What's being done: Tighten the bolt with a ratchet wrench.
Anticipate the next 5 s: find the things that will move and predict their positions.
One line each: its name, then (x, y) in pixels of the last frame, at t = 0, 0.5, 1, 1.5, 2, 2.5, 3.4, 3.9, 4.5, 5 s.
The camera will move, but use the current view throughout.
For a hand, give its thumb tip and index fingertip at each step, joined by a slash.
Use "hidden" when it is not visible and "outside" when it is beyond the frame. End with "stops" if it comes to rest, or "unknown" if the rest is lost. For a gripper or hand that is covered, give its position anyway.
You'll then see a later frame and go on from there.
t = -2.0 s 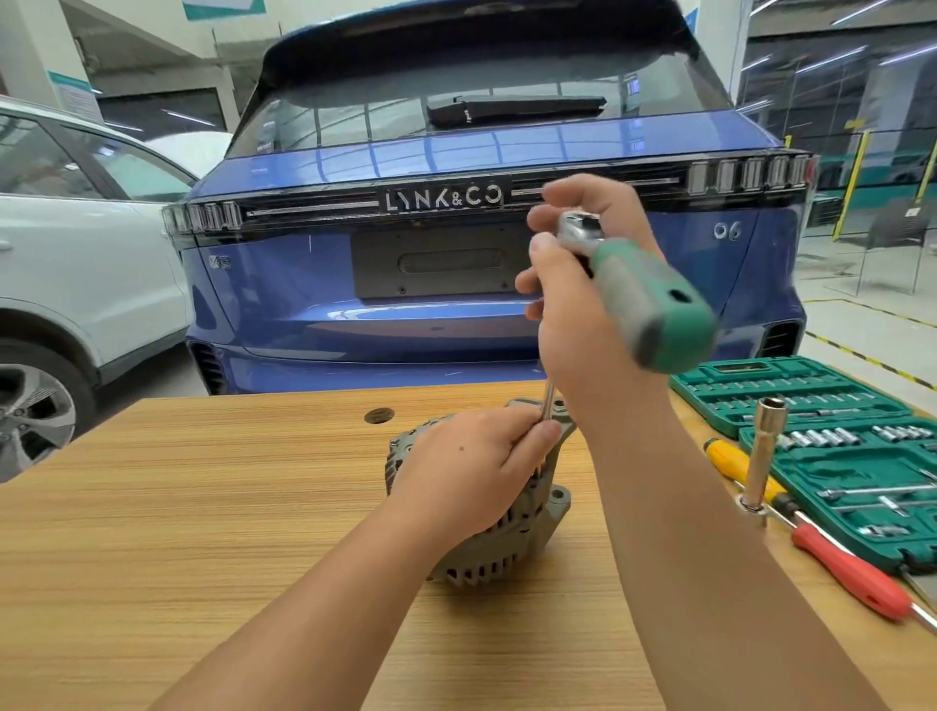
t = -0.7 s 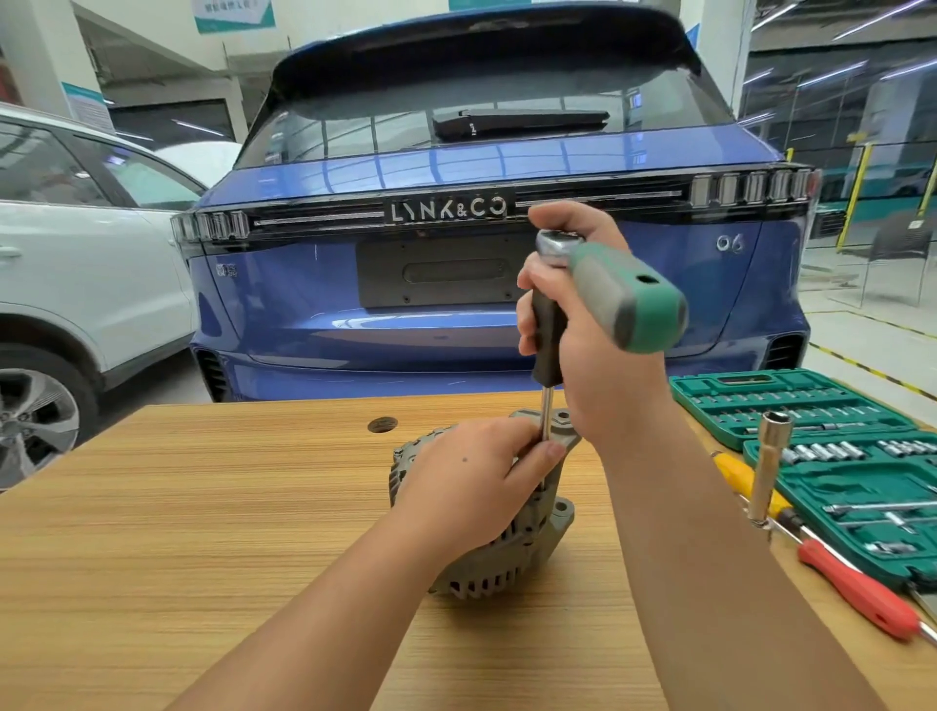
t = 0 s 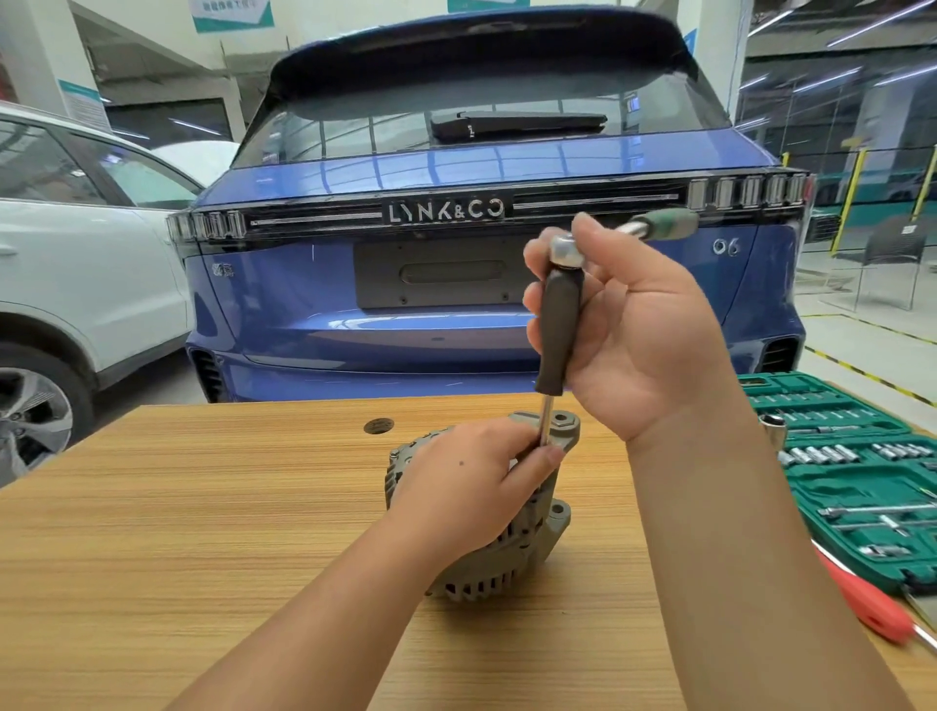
green-handled ratchet wrench with black extension driver: (568, 252) (547, 268) (585, 264) (548, 254) (553, 251) (586, 255) (565, 255) (529, 268) (575, 267) (551, 270)
right hand: (572, 227)/(554, 241) (567, 258)/(516, 231) (566, 223)/(564, 245) (529, 268)/(528, 233) (529, 233)/(569, 218) (524, 273)/(540, 214) (563, 233)/(551, 243) (543, 285)/(504, 226) (552, 243)/(551, 254) (498, 297)/(505, 233)

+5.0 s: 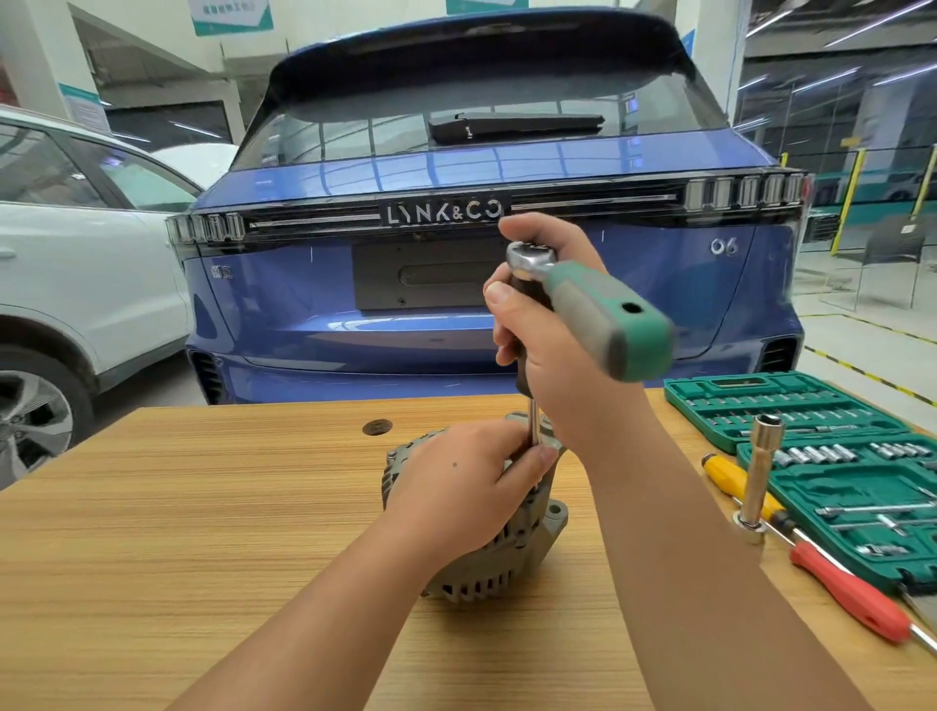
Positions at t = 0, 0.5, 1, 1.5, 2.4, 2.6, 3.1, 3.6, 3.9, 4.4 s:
green-handled ratchet wrench with black extension driver: (545, 270) (530, 259) (560, 262) (528, 261) (514, 274) (518, 276) (567, 255) (529, 265) (578, 259) (587, 267)
left hand: (551, 441)/(523, 480) (551, 444)/(527, 482) (547, 442)/(531, 473) (548, 440)/(535, 472) (550, 442)/(534, 471) (550, 441)/(534, 472) (551, 443)/(529, 479) (551, 442)/(535, 472) stops
right hand: (493, 298)/(498, 234) (505, 252)/(549, 226) (510, 274)/(512, 227) (509, 247)/(531, 229) (537, 284)/(493, 246) (529, 250)/(508, 235) (516, 271)/(534, 253) (551, 249)/(520, 245) (545, 235)/(585, 223) (528, 267)/(527, 250)

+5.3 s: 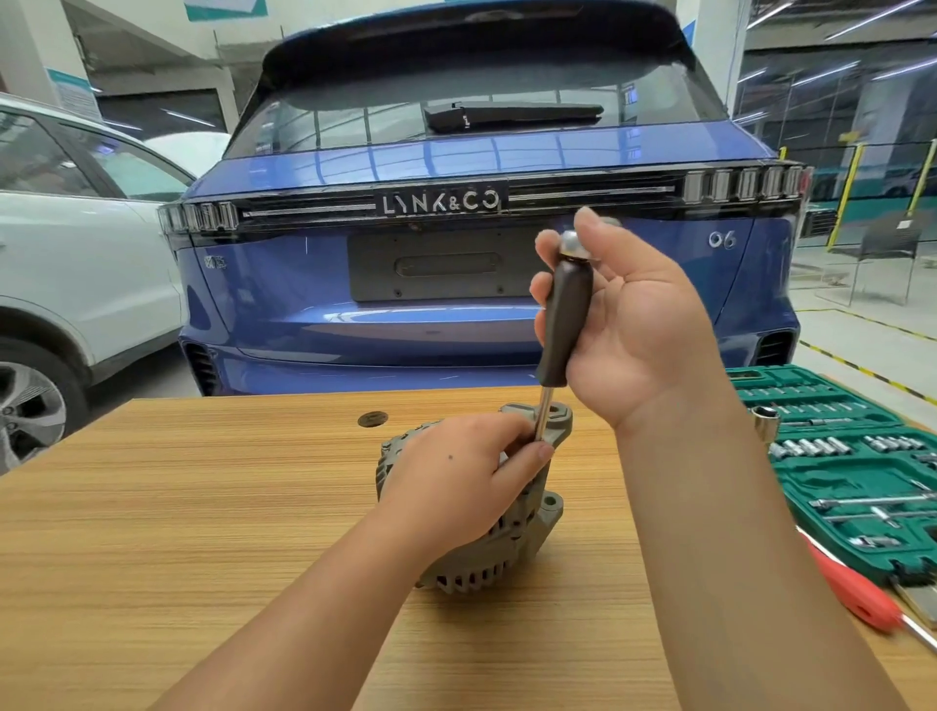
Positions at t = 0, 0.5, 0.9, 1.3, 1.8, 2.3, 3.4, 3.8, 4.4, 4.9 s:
green-handled ratchet wrench with black extension driver: (574, 252) (531, 262) (522, 262) (562, 256) (563, 255) (540, 264) (545, 263) (553, 247) (555, 259) (566, 251)
left hand: (548, 438)/(537, 460) (540, 432)/(532, 452) (541, 431)/(529, 456) (544, 434)/(521, 469) (544, 435)/(531, 463) (541, 435)/(524, 465) (542, 435)/(529, 462) (543, 439)/(528, 471) stops
right hand: (571, 217)/(557, 233) (541, 279)/(506, 235) (537, 237)/(513, 221) (538, 240)/(543, 225) (523, 283)/(511, 215) (542, 239)/(511, 210) (534, 244)/(500, 223) (510, 261)/(522, 250) (537, 250)/(494, 235) (520, 240)/(525, 266)

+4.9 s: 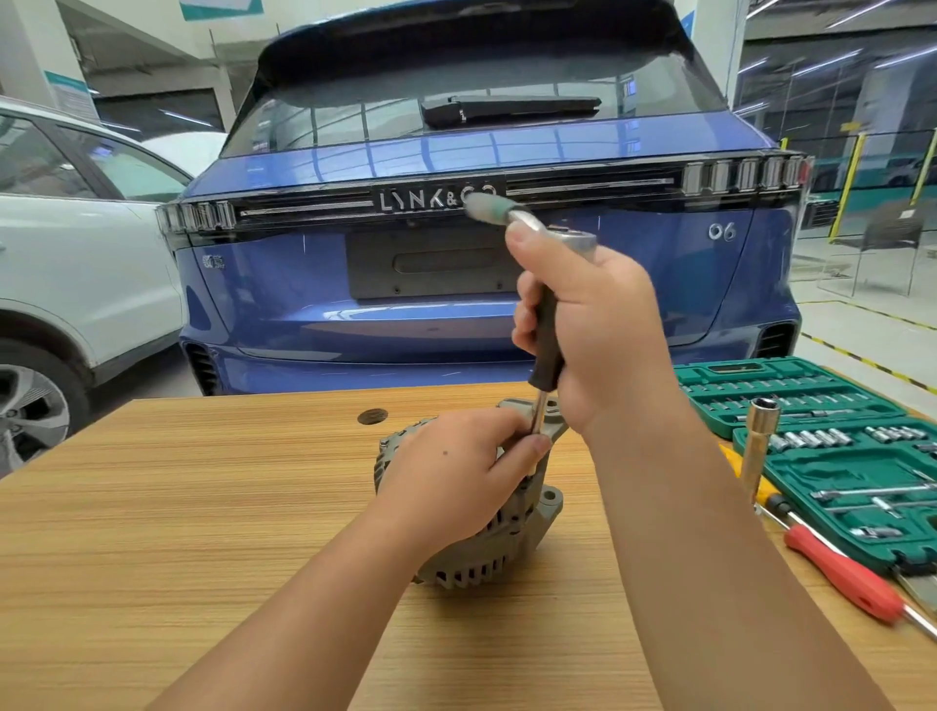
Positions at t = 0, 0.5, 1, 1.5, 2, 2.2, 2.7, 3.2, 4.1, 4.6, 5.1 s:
green-handled ratchet wrench with black extension driver: (561, 243) (539, 260) (512, 259) (540, 249) (494, 259) (498, 257) (554, 247) (533, 262) (529, 263) (509, 266) (554, 248)
right hand: (514, 233)/(519, 259) (495, 289)/(491, 238) (528, 235)/(500, 212) (531, 230)/(540, 227) (513, 232)/(476, 230) (492, 234)/(489, 225) (510, 276)/(521, 249) (529, 281)/(491, 239) (489, 288)/(488, 237) (510, 249)/(502, 220) (492, 270)/(506, 222)

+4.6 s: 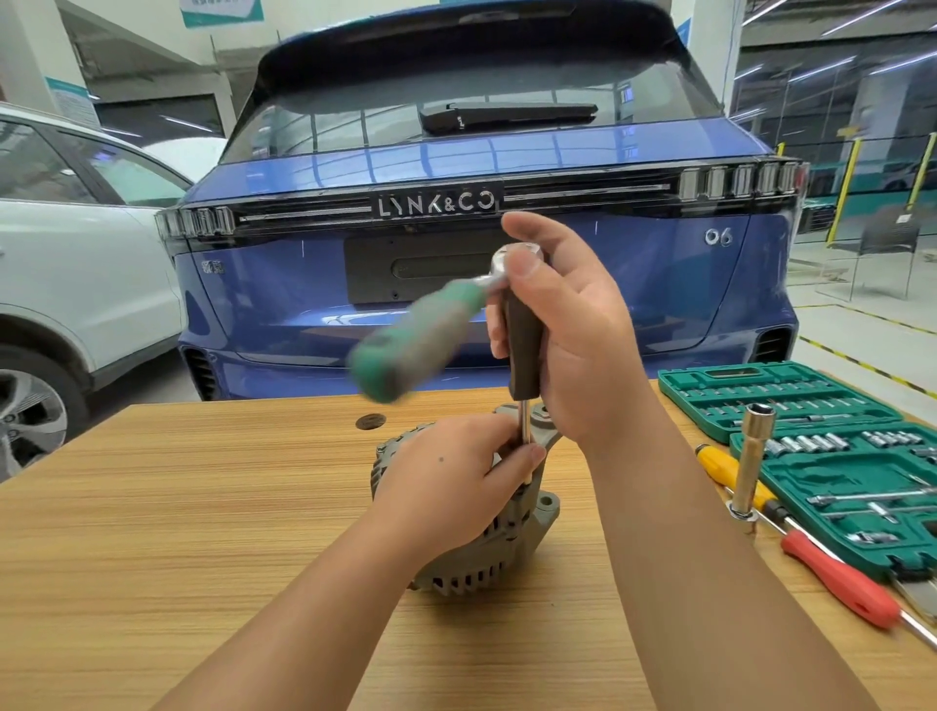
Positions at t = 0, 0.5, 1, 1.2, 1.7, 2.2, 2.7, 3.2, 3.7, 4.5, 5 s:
green-handled ratchet wrench with black extension driver: (502, 273) (547, 255) (509, 268) (510, 265) (514, 265) (497, 270) (563, 265) (534, 261) (492, 276) (498, 269) (534, 266)
right hand: (503, 257)/(496, 227) (486, 276)/(500, 229) (524, 251)/(479, 228) (492, 251)/(513, 222) (462, 304)/(482, 247) (524, 256)/(480, 233) (527, 254)/(537, 263) (469, 300)/(502, 252) (510, 262)/(476, 249) (463, 272)/(484, 250) (501, 264)/(539, 250)

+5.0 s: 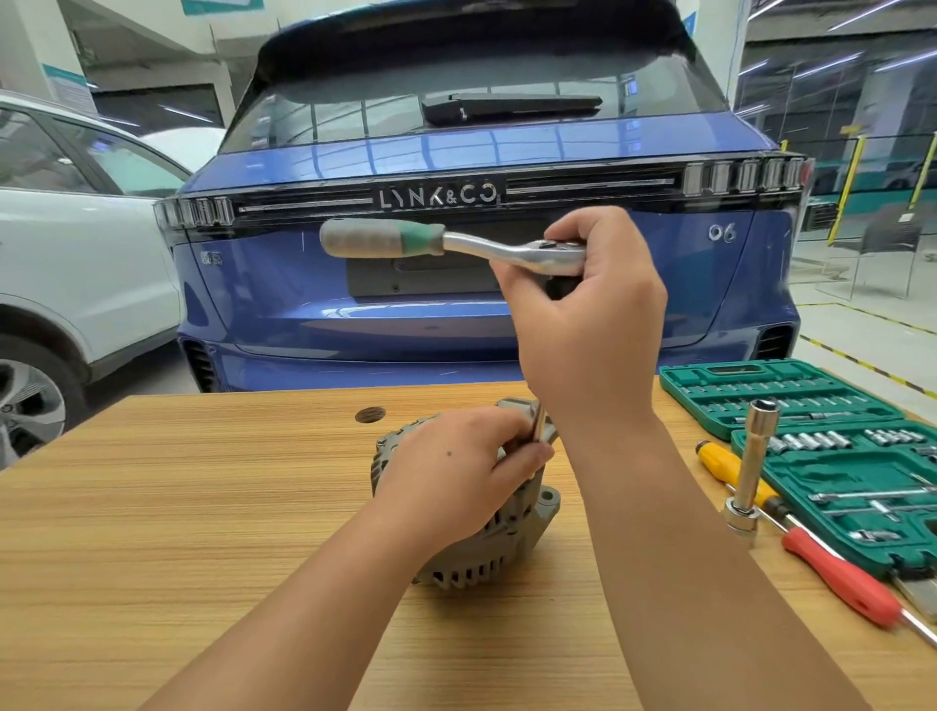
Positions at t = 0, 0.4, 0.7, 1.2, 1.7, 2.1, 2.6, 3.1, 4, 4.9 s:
green-handled ratchet wrench with black extension driver: (539, 258) (550, 259) (565, 259) (571, 256) (575, 273) (539, 259) (531, 255) (520, 271) (525, 263) (555, 249)
right hand: (506, 255)/(544, 241) (571, 204)/(500, 228) (509, 237)/(523, 236) (576, 203)/(542, 263) (560, 242)/(563, 258) (496, 264)/(497, 214) (488, 242)/(510, 244) (472, 290)/(469, 224) (493, 288)/(483, 223) (495, 271)/(508, 218)

